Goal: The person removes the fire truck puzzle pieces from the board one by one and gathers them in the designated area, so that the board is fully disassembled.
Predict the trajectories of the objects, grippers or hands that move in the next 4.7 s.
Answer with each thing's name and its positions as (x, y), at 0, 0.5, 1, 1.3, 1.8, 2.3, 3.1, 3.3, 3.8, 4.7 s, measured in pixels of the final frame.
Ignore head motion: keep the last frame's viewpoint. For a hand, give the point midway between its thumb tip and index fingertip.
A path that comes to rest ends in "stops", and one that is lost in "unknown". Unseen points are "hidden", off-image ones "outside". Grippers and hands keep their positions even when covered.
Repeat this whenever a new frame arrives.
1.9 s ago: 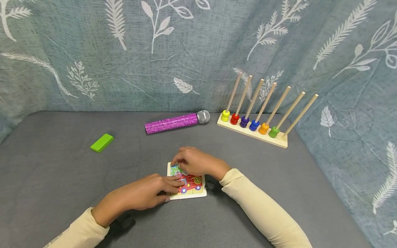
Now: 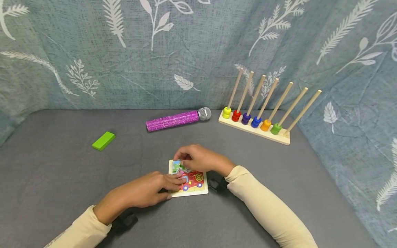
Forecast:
puzzle corner piece with green tree: (177, 166) (178, 164) (188, 160) (194, 159) (208, 154) (215, 154) stops
right hand: (172, 161) (172, 158) (181, 154) (187, 153) (201, 148) (207, 148) (208, 147) (207, 146) (198, 150) (182, 159)

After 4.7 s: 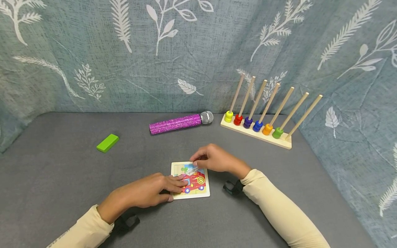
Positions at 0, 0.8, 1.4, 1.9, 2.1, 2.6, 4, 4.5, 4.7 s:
right hand: (185, 162) (181, 166) (179, 167) (179, 168) (179, 167) (179, 165) (181, 164) stops

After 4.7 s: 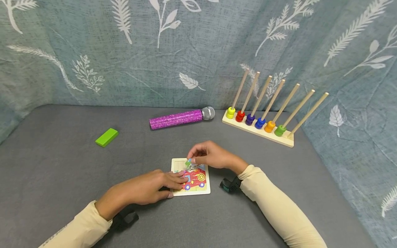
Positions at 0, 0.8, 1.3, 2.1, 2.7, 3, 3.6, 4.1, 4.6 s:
puzzle edge piece with sky and foliage: (190, 164) (205, 153) (215, 154) (230, 154) (231, 154) stops
right hand: (183, 159) (196, 148) (206, 149) (221, 148) (223, 148) (223, 145) (213, 145) (203, 150) (196, 155)

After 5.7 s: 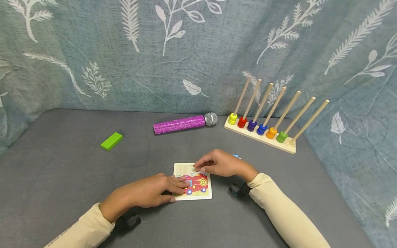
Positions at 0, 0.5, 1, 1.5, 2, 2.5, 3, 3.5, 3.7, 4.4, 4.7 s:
puzzle corner piece with ladder and red tab: (201, 172) (200, 171) (202, 168) (203, 169) (204, 169) (206, 165) (213, 162) (221, 158) (225, 158) (238, 154) (244, 154)
right hand: (190, 168) (189, 168) (190, 163) (191, 160) (192, 165) (196, 159) (203, 157) (210, 153) (214, 152) (228, 148) (232, 149)

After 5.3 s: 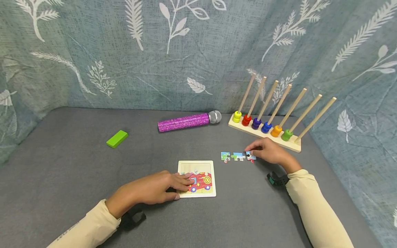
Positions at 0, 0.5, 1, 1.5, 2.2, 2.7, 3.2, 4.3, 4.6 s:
left hand: (179, 190) (179, 191) (177, 189) (177, 176) stops
right hand: (239, 151) (240, 151) (239, 151) (234, 143) (211, 154) (198, 166) (188, 165) (181, 167) (182, 169)

